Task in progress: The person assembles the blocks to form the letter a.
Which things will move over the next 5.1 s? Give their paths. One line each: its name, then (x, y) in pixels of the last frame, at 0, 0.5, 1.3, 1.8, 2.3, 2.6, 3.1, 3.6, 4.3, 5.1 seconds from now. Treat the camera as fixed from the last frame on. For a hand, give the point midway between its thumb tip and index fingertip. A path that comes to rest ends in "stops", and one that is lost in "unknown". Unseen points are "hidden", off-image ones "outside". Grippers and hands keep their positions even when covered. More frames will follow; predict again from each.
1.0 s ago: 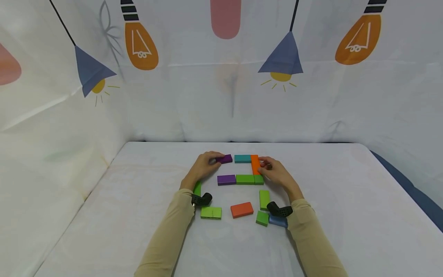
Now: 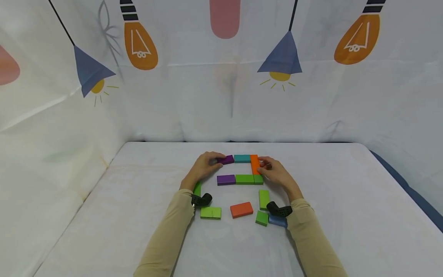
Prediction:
left hand: (224, 162) (224, 163) (224, 162) (224, 163) (224, 162) (224, 162) (224, 162) (224, 162) (224, 163) (234, 167)
right hand: (260, 165) (260, 165) (260, 165) (260, 166) (260, 165) (260, 165) (260, 165) (260, 165) (260, 167) (262, 174)

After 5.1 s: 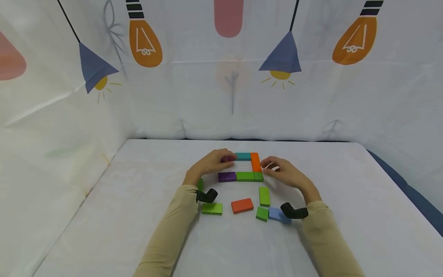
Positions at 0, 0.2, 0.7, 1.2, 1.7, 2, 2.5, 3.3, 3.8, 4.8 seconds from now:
left hand: (236, 163) (243, 171) (246, 177) stops
right hand: (264, 170) (264, 177) (265, 190) (266, 197) stops

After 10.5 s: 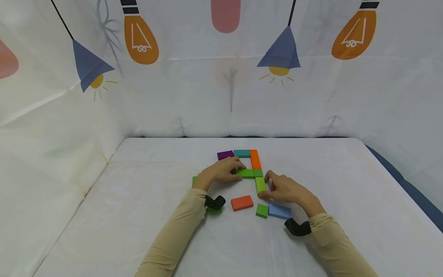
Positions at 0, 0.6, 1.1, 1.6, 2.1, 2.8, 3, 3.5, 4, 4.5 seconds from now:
left hand: (245, 176) (245, 176) (245, 175) (245, 176) (240, 169) (204, 175) (202, 180) (201, 184) stops
right hand: (264, 191) (264, 191) (264, 191) (264, 191) (266, 181) (262, 178) stops

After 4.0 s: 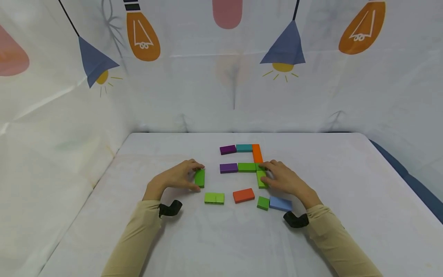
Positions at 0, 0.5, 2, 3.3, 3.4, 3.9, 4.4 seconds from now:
green block: (199, 178) (199, 178) (211, 179) (215, 181) stops
left hand: (201, 181) (199, 182) (212, 181) (216, 183) stops

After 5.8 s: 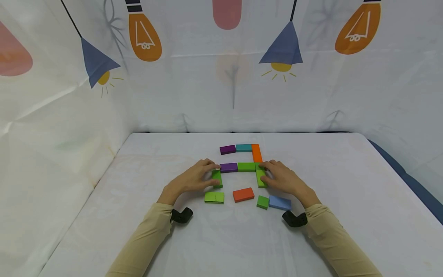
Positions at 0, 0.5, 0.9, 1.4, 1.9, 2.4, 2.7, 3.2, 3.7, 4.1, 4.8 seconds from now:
light green block with a center line: (215, 198) (215, 198) (215, 198) (215, 198) (215, 198) (216, 198) (220, 197) (226, 190) (230, 189) stops
left hand: (220, 177) (220, 181) (222, 194) (220, 200) (219, 202) (221, 203) (225, 201) (232, 196) (236, 193) (236, 196) (225, 183)
right hand: (262, 173) (262, 172) (257, 173) (249, 184) (245, 195) (244, 200) (244, 199) (246, 201) (247, 202) stops

